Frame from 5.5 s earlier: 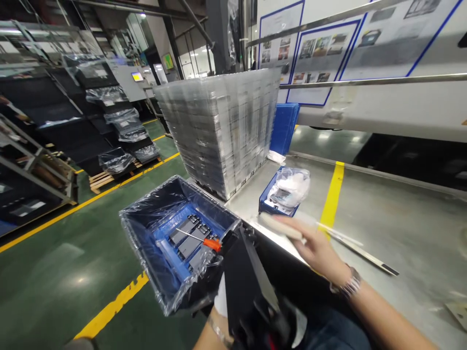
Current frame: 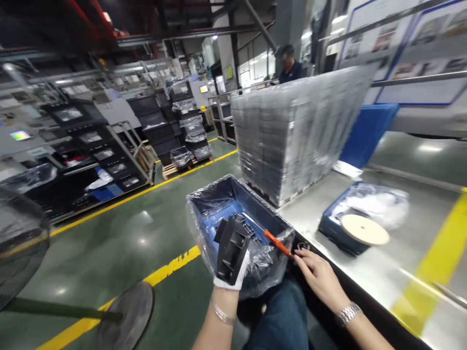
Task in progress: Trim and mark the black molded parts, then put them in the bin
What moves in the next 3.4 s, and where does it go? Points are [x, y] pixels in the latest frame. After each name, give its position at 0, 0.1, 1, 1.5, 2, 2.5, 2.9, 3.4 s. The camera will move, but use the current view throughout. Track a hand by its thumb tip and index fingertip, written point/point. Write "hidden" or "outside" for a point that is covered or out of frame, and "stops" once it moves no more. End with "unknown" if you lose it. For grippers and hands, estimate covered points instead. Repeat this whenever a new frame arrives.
right hand: [291, 256]/[291, 263] [311, 265]/[303, 270] unknown

